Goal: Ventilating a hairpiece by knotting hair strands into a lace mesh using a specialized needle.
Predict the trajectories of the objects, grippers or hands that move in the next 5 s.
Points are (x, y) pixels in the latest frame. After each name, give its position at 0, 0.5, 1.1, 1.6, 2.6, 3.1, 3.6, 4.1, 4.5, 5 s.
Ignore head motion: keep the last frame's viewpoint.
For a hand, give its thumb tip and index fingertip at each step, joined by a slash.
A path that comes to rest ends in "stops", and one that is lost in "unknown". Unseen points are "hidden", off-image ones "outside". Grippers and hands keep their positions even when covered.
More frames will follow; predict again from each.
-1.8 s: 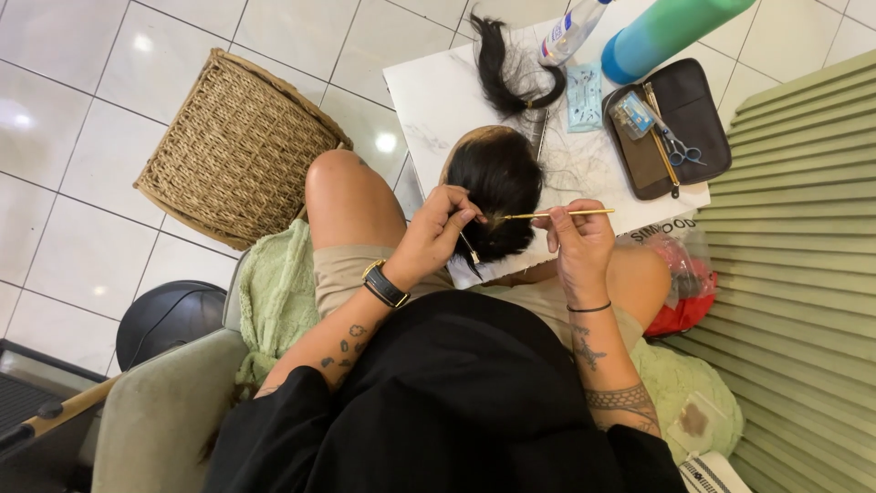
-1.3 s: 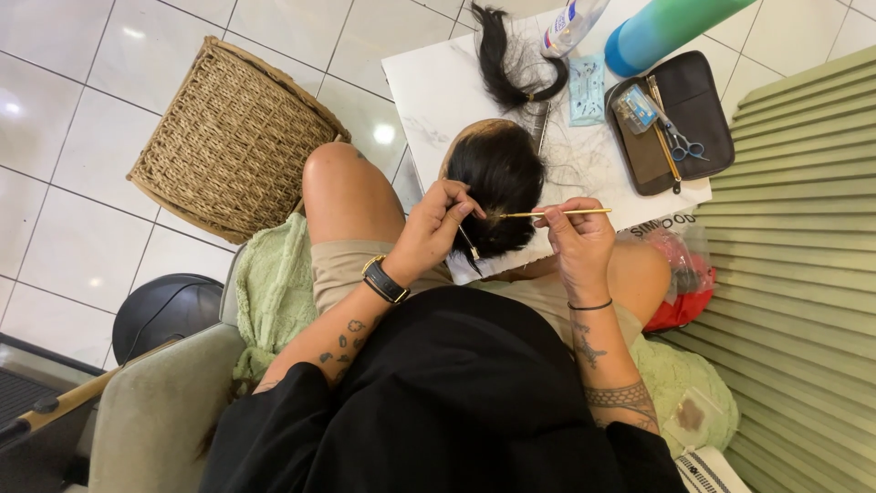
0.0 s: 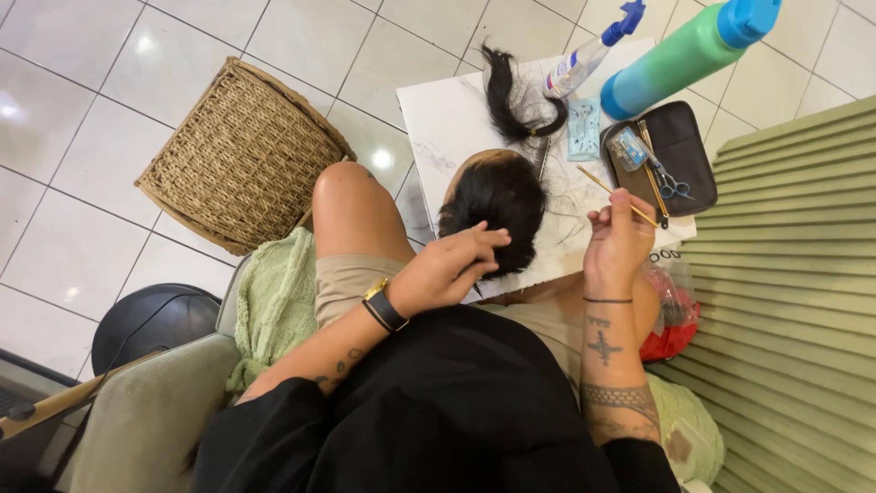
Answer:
gold ventilating needle: (617, 196) (553, 233) (551, 225) (543, 227) (541, 228) (550, 227) (550, 230) (548, 232) (552, 228) (568, 180)
left hand: (499, 266)/(494, 266) (493, 279)/(482, 278) (492, 279)/(481, 279) (474, 238)/(470, 233) (458, 225)/(460, 228) (467, 227)/(466, 231) (470, 230)/(469, 233) (470, 229)/(469, 233) (473, 230)/(471, 233) (477, 233)/(473, 235)
right hand: (620, 192)/(626, 199) (548, 231)/(560, 228) (549, 222)/(559, 221) (540, 224)/(550, 219) (542, 225)/(551, 223) (550, 225)/(561, 223) (552, 226)/(561, 226) (548, 226)/(558, 228) (552, 221)/(562, 224) (566, 172)/(579, 176)

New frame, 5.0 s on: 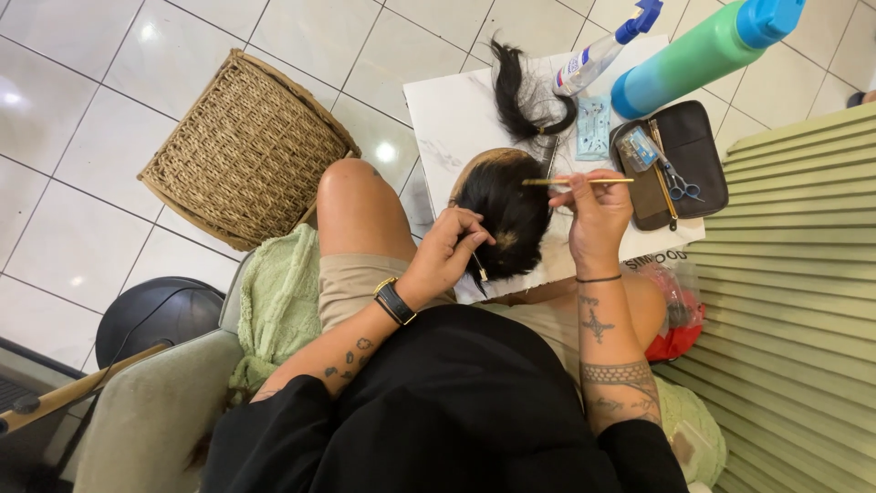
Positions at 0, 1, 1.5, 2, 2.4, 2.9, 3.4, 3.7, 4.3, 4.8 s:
gold ventilating needle: (578, 181) (594, 222) (562, 239) (561, 239) (551, 218) (550, 226) (549, 230) (549, 230) (557, 231) (560, 238)
left hand: (484, 235)/(480, 237) (502, 280)/(492, 281) (504, 279)/(493, 277) (503, 279)/(493, 277) (503, 278)/(493, 276) (481, 236)/(477, 230) (482, 211)/(475, 209) (473, 229)/(473, 232) (478, 233)/(476, 235) (483, 234)/(480, 236)
right hand: (575, 173)/(589, 177) (596, 217)/(602, 218) (560, 237)/(572, 236) (551, 236)/(565, 239) (550, 214)/(560, 211) (549, 226)/(556, 220) (549, 229)/(557, 225) (550, 227)/(558, 223) (556, 228)/(566, 226) (558, 230)/(566, 234)

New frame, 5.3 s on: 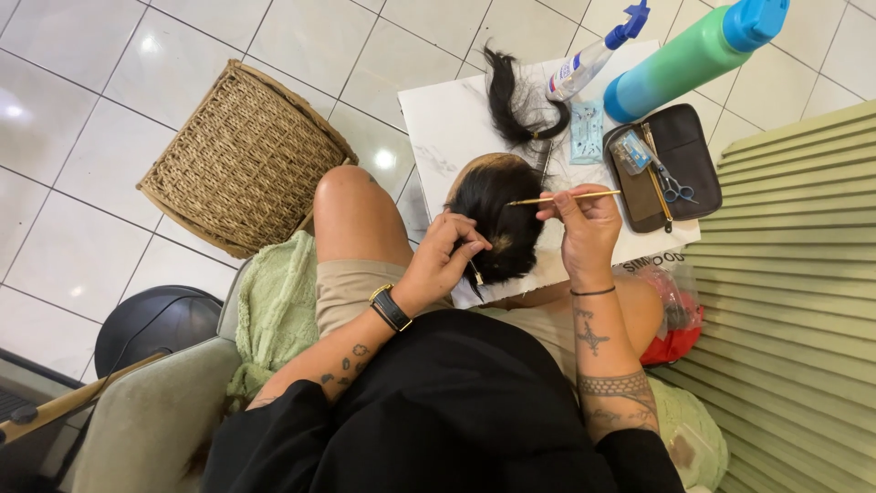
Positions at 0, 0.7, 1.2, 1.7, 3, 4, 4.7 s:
gold ventilating needle: (564, 197) (593, 224) (576, 243) (556, 243) (545, 231) (545, 233) (553, 237)
left hand: (483, 244)/(477, 246) (492, 236)/(487, 239) (499, 287)/(489, 287) (500, 286)/(489, 285) (478, 241)/(476, 237) (453, 227)/(453, 227) (471, 239)/(468, 241)
right hand: (561, 193)/(571, 194) (575, 211)/(585, 213) (575, 238)/(581, 239) (552, 242)/(565, 241) (544, 229)/(552, 226) (543, 231)/(553, 228) (550, 233)/(560, 234)

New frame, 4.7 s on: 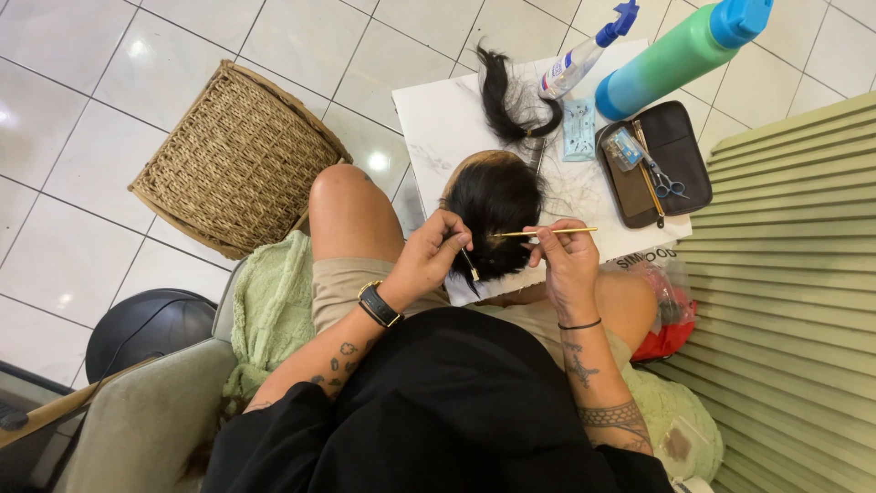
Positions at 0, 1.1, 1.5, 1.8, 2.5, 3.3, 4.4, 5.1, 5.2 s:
gold ventilating needle: (546, 231) (587, 188) (602, 228) (598, 222) (555, 237) (550, 236) (538, 228) (540, 229) (545, 228)
left hand: (465, 233)/(462, 235) (472, 238)/(467, 238) (488, 223)/(486, 225) (501, 238)/(496, 236) (491, 278)/(480, 278) (489, 279)/(482, 275) (482, 233)/(475, 227) (455, 224)/(454, 225) (458, 225)/(457, 227)
right hand: (544, 227)/(554, 228) (585, 179)/(596, 185) (586, 218)/(593, 225) (585, 208)/(592, 218) (552, 236)/(566, 233) (540, 234)/(555, 235) (538, 227)/(547, 225) (540, 227)/(552, 224) (545, 226)/(557, 223)

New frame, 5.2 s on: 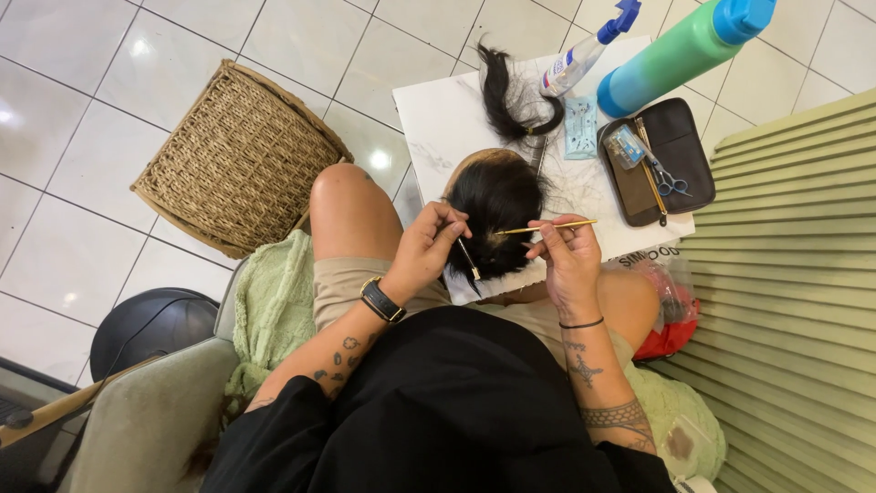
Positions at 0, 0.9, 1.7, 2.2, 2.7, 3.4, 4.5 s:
gold ventilating needle: (546, 227) (552, 221) (591, 220) (550, 235) (553, 236) (541, 229) (547, 228)
left hand: (459, 225)/(458, 226) (471, 234)/(468, 236) (495, 282)/(485, 279) (495, 281)/(485, 279) (495, 281)/(483, 279) (475, 237)/(470, 230) (459, 222)/(458, 222)
right hand: (546, 225)/(558, 222) (551, 215)/(561, 218) (595, 215)/(599, 217) (551, 233)/(563, 232) (545, 233)/(559, 233) (541, 225)/(548, 223) (549, 226)/(561, 222)

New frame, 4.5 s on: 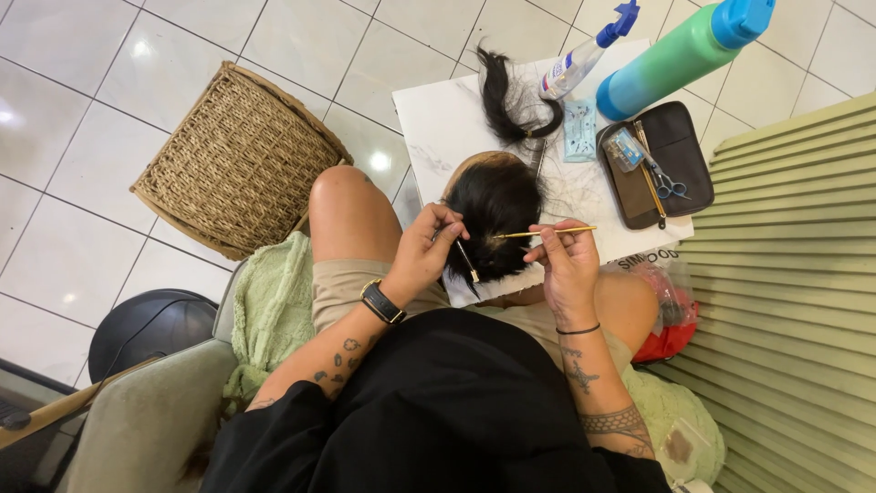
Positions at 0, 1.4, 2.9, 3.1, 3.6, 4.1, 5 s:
gold ventilating needle: (545, 231) (615, 188) (563, 208) (576, 229) (575, 270) (572, 268) (597, 206)
metal comb: (538, 160) (538, 160) (549, 181) (578, 184) (522, 244) (521, 243) (577, 141)
left hand: (456, 225)/(456, 225) (468, 243)/(461, 243) (354, 148)/(348, 151) stops
right hand: (547, 229)/(558, 226) (622, 181)/(630, 187) (544, 221)/(554, 216) (566, 223)/(582, 205) (584, 258)/(561, 250) (579, 254)/(559, 249) (617, 168)/(600, 158)

